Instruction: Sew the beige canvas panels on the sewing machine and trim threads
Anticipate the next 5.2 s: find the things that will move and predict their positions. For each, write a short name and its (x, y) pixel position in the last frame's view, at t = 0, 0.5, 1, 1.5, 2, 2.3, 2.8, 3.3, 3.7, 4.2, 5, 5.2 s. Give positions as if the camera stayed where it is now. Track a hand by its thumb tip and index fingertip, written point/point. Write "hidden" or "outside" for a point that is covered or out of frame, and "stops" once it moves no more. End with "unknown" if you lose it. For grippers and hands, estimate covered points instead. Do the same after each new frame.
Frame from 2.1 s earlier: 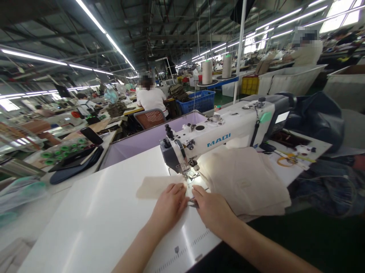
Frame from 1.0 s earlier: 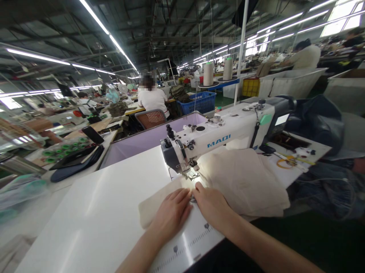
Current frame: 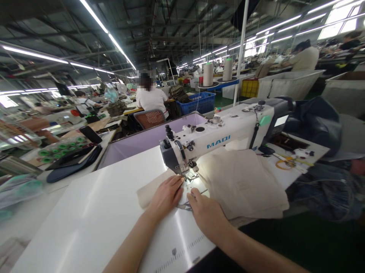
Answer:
folded beige canvas panel: (158, 188) (154, 195) (179, 207) (177, 208) (170, 213) (164, 214) (161, 205) (161, 204) (161, 202) (162, 198) (157, 187) (158, 186)
metal thread snips: (189, 206) (192, 204) (202, 193) (196, 195) (196, 210) (196, 208) (192, 201) (192, 202) (192, 203) (193, 204) (190, 201) (191, 205)
left hand: (183, 188)/(187, 181) (177, 186)/(184, 183) (157, 205)/(155, 209) (158, 206)/(155, 210) (173, 208)/(179, 203) (188, 198)/(190, 188) (185, 192)/(188, 183) (185, 192)/(190, 183) (186, 196)/(190, 186) (187, 206)/(194, 198) (182, 188)/(187, 182) (182, 189)/(186, 181)
right hand: (196, 204)/(189, 198) (197, 202)/(188, 194) (198, 193)/(192, 187) (193, 202)/(188, 185) (199, 208)/(195, 209) (202, 204)/(196, 206) (199, 197)/(193, 198) (198, 198)/(192, 196) (199, 200)/(193, 199) (202, 203)/(195, 203) (197, 197)/(191, 197) (198, 201)/(190, 196)

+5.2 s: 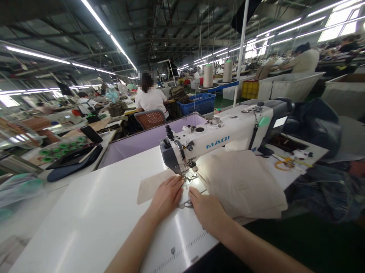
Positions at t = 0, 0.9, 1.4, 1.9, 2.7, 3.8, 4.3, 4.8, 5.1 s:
folded beige canvas panel: (157, 186) (191, 222) (190, 217) (186, 202) (179, 208) hidden hidden hidden hidden
beige canvas panel: (244, 182) (244, 182) (244, 182) (244, 182) (244, 182) (238, 183) (238, 181) (210, 225) (177, 232)
metal thread snips: (190, 205) (195, 210) (194, 210) (189, 196) (196, 211) (238, 207) (252, 206) (222, 247) (214, 227)
left hand: (181, 189)/(186, 181) (187, 206)/(193, 198) (187, 206)/(191, 196) (182, 193)/(186, 188) (182, 207)/(181, 189) (171, 201)/(171, 189) (193, 206)/(197, 199) (180, 234)/(196, 232) (151, 255)/(159, 249)
right hand: (197, 201)/(189, 196) (203, 207)/(195, 204) (204, 207)/(196, 207) (196, 194)/(192, 197) (200, 210)/(195, 212) (237, 211)/(228, 204) (239, 204)/(233, 207) outside/(205, 239) (217, 261)/(200, 242)

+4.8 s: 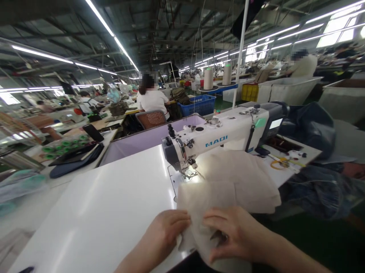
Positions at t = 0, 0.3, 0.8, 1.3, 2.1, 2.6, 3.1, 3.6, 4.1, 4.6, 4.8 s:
beige canvas panel: (208, 218) (177, 225) (172, 203) (169, 207) (170, 207) (169, 208) (173, 210) (173, 209) (175, 206) (177, 187) (177, 185)
metal thread snips: (218, 237) (211, 220) (203, 199) (195, 199) (191, 197) (190, 198) (193, 200) (193, 200) (192, 201) (191, 205) (189, 202)
left hand: (179, 226)/(194, 224) (151, 245)/(159, 240) (151, 209)/(150, 218) (150, 209)/(146, 220) (151, 209)/(145, 221) (151, 205)/(144, 218) (148, 209)/(144, 219) (149, 209)/(144, 219) (154, 211)/(159, 212) (179, 179)/(178, 173) (180, 176)/(179, 174)
right hand: (209, 260)/(203, 231) (213, 251)/(198, 234) (198, 199)/(199, 189) (194, 201)/(190, 200) (196, 200)/(190, 199) (196, 200)/(191, 201) (196, 201)/(192, 202) (196, 201)/(192, 202) (198, 200)/(193, 200) (197, 202)/(191, 199) (196, 200)/(190, 198)

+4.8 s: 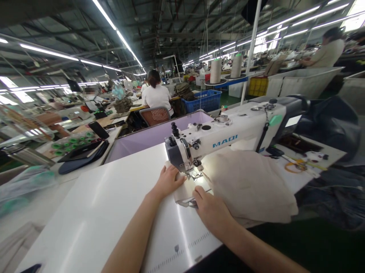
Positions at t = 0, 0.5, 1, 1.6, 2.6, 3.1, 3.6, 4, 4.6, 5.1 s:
beige canvas panel: (181, 185) (182, 184) (181, 184) (178, 179) (173, 172) (165, 204) (166, 203) (166, 200) (161, 185) (161, 184)
metal thread snips: (193, 204) (194, 204) (193, 202) (193, 200) (192, 206) (197, 205) (198, 207) (196, 203) (190, 188) (191, 203)
left hand: (184, 177)/(183, 174) (183, 176)/(183, 173) (183, 174)/(183, 171) (187, 198)/(194, 191) (183, 187)/(189, 179) (190, 202)/(196, 195) (191, 209)/(197, 196) (192, 206)/(197, 195) (186, 187)/(190, 181) (185, 185)/(189, 179)
right hand: (201, 203)/(195, 200) (199, 202)/(195, 198) (199, 200)/(196, 199) (200, 197)/(193, 193) (198, 203)/(192, 197) (202, 203)/(196, 197) (206, 204)/(198, 202) (204, 200)/(198, 199) (197, 188)/(193, 187) (199, 199)/(193, 194)

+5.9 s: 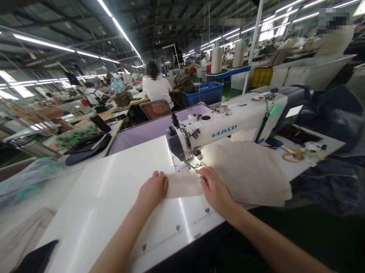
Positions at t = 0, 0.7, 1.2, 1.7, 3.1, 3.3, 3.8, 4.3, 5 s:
beige canvas panel: (182, 184) (179, 190) (166, 192) (164, 187) (166, 181) (163, 174) (162, 170) (187, 208) (161, 183)
metal thread snips: (204, 178) (195, 176) (197, 190) (195, 185) (195, 187) (192, 180) (192, 191) (195, 191) (197, 195)
left hand: (165, 179)/(164, 182) (161, 187)/(159, 192) (190, 185)/(194, 176) (189, 180)/(192, 171) (190, 186)/(196, 181) (187, 180)/(193, 177) (184, 174)/(189, 168) (187, 182)/(192, 181) (184, 177)/(185, 168)
right hand: (204, 179)/(194, 174) (197, 183)/(192, 169) (202, 188)/(196, 190) (198, 183)/(195, 186) (202, 184)/(196, 186) (199, 179)/(194, 181) (198, 187)/(192, 184) (200, 189)/(193, 186) (204, 193)/(198, 194)

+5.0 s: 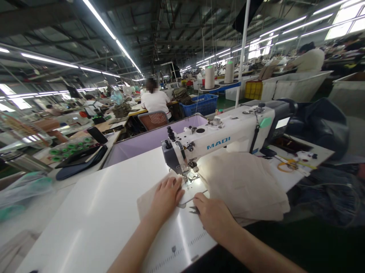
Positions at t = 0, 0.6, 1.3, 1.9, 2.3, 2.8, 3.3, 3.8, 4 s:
beige canvas panel: (157, 198) (158, 182) (156, 187) (192, 225) (189, 223) (190, 225) (190, 224) stops
left hand: (181, 190)/(182, 180) (180, 181)/(181, 179) (176, 179)/(177, 180) (188, 195)/(190, 186) (189, 193)/(191, 185) (189, 196)/(191, 186) (188, 194)/(191, 184) stops
right hand: (202, 207)/(196, 209) (197, 210)/(192, 207) (199, 210)/(193, 208) (199, 207)/(192, 202) (198, 206)/(192, 201) (199, 209)/(194, 205) (199, 207)/(194, 203) stops

